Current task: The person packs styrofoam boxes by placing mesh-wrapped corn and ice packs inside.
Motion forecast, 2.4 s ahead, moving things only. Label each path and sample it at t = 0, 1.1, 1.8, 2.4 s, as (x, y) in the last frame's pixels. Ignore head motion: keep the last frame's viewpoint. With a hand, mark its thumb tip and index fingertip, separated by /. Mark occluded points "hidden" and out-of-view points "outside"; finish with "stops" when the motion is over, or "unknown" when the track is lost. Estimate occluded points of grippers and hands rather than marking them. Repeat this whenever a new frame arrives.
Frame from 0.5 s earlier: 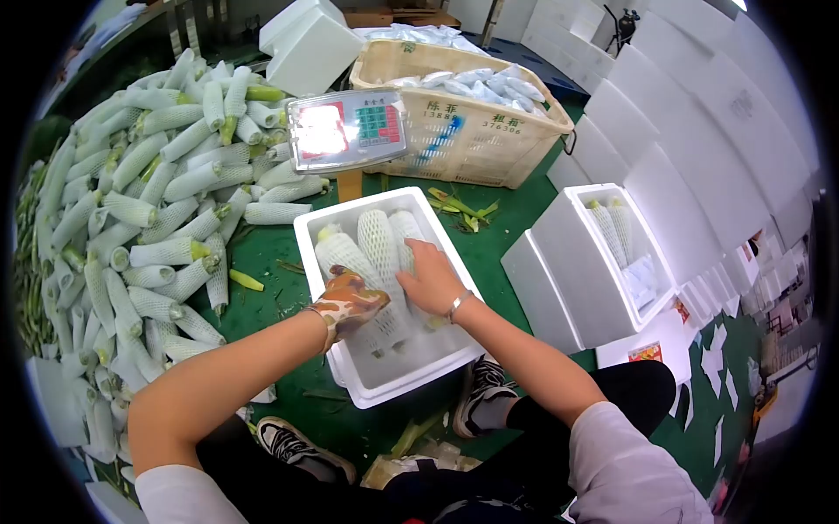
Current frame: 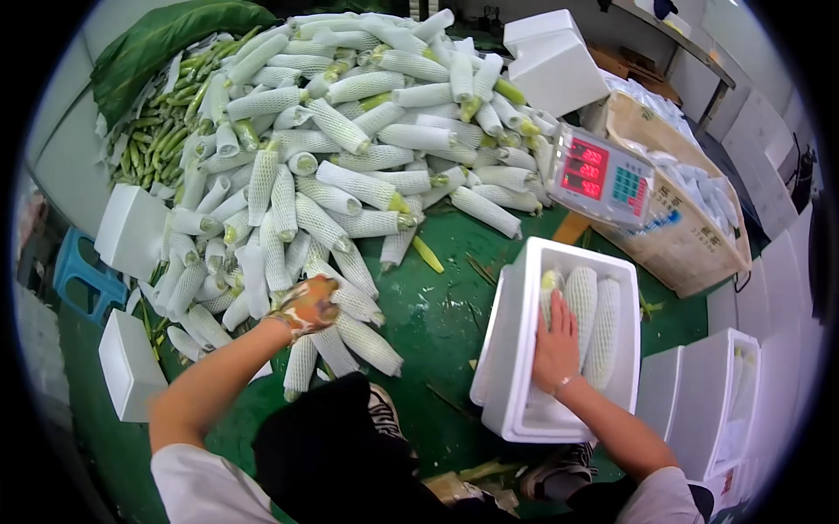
mesh-wrapped corn cob: (343, 293) (546, 296) (645, 396) (571, 403)
left hand: (336, 306)/(334, 287) (512, 333)/(541, 326) (561, 386)/(570, 378) (546, 383)/(556, 370)
right hand: (535, 336)/(540, 303) (521, 398)/(561, 335) (665, 420)/(663, 394) (587, 399)/(592, 377)

